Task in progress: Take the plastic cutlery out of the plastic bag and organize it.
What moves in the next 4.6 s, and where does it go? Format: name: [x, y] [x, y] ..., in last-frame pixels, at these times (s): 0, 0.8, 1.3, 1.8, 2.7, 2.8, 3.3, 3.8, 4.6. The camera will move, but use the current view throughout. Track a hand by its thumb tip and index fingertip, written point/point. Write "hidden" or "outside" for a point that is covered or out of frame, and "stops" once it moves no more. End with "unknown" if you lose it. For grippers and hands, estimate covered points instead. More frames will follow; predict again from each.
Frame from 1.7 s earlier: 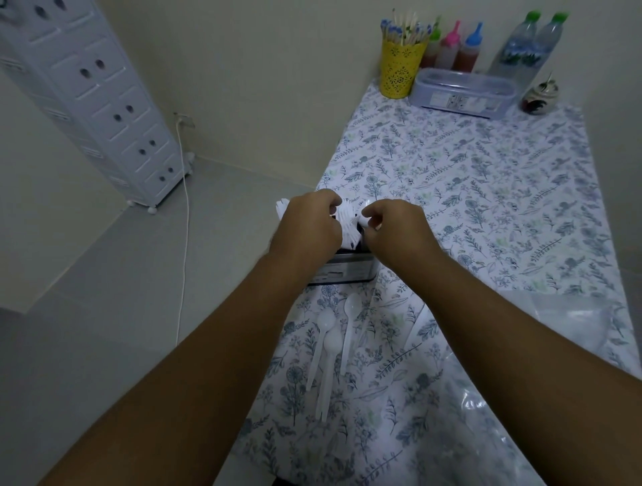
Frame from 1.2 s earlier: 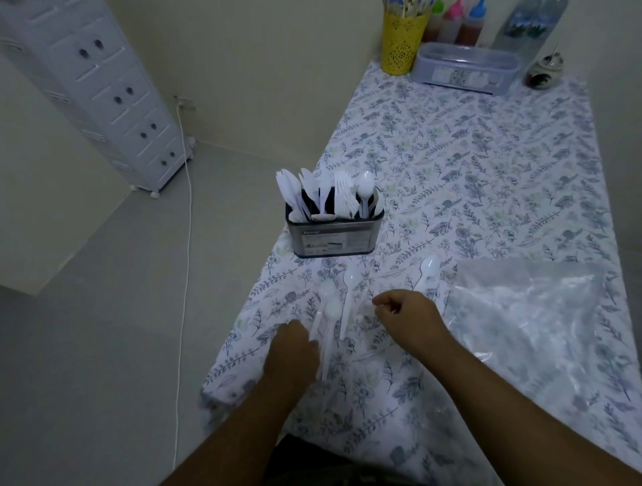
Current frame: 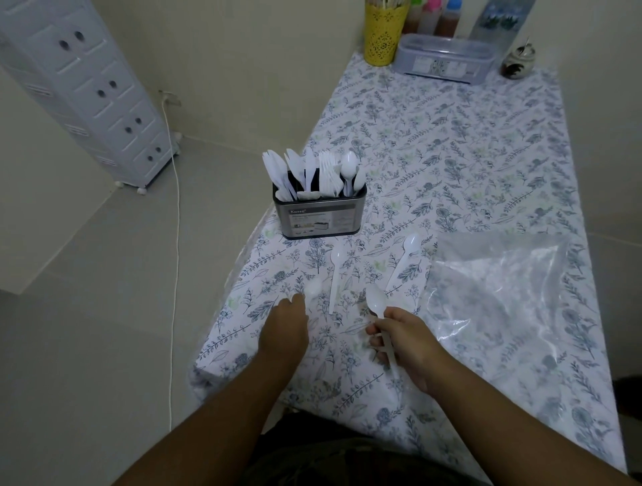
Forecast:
white plastic spoon: [383, 329] [381, 328] [405, 335] [420, 316] [415, 315] [415, 317] [411, 322] [432, 339] [421, 313]
white plastic spoon: [306, 304] [379, 325] hidden hidden hidden hidden hidden hidden hidden
white plastic spoon: [335, 278] [335, 278] [335, 275] [412, 306] [409, 310] [408, 312] [405, 317] hidden hidden
white plastic spoon: [402, 261] [402, 261] [402, 261] [402, 261] [402, 261] [402, 261] [402, 261] [405, 260] [417, 312]
left hand: [303, 313]/[301, 304] [374, 325]/[376, 329] [342, 295]/[333, 286] [410, 328]/[416, 301] [414, 321]/[415, 309] [414, 321]/[415, 310] [407, 329]/[413, 318] [402, 274]/[396, 264] [414, 331]/[419, 304]
right hand: [377, 325]/[380, 326] [376, 313]/[379, 330] [400, 319]/[395, 316] [413, 307]/[399, 304] [417, 305]/[395, 308] [416, 307]/[394, 308] [414, 308]/[393, 310] [424, 324]/[413, 330] [415, 300]/[405, 313]

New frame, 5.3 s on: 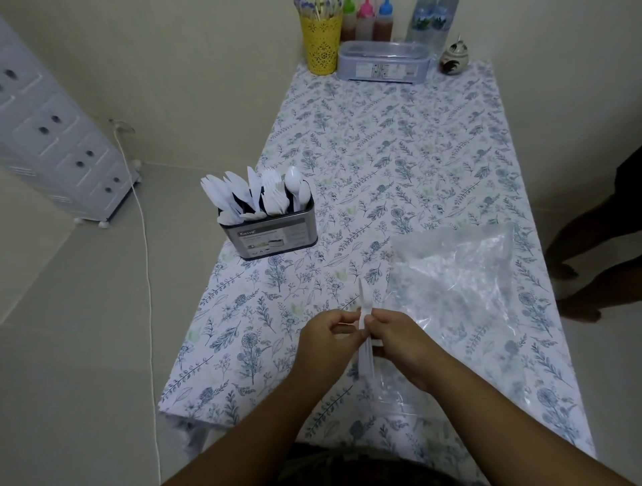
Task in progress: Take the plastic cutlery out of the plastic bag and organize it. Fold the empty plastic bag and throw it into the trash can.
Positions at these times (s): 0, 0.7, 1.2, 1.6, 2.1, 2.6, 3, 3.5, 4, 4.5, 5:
clear plastic bag: [451, 309] [451, 309] [451, 309] [451, 309] [425, 353] [423, 351] [418, 356] [422, 357] [422, 365] [405, 400] [466, 387]
white plastic spoon: [365, 327] [308, 206] [291, 174] [289, 176] hidden hidden hidden hidden hidden hidden hidden
left hand: [365, 329]/[360, 317] [308, 205]/[307, 193] [287, 172]/[285, 183] [344, 236]/[347, 230] [407, 358]/[403, 353] [387, 246]/[377, 238] [420, 334]/[409, 282] [382, 292]/[370, 295] [355, 292]/[371, 321] [368, 330]/[363, 331] [466, 330]/[467, 296]
right hand: [366, 316]/[347, 322] [311, 216]/[306, 210] [297, 186]/[299, 196] [382, 233]/[379, 234] [441, 405]/[442, 383] [431, 410]/[439, 365] [429, 337]/[441, 285] [489, 331]/[490, 331] [522, 330]/[490, 349] [463, 386]/[471, 375] [551, 429]/[556, 397]

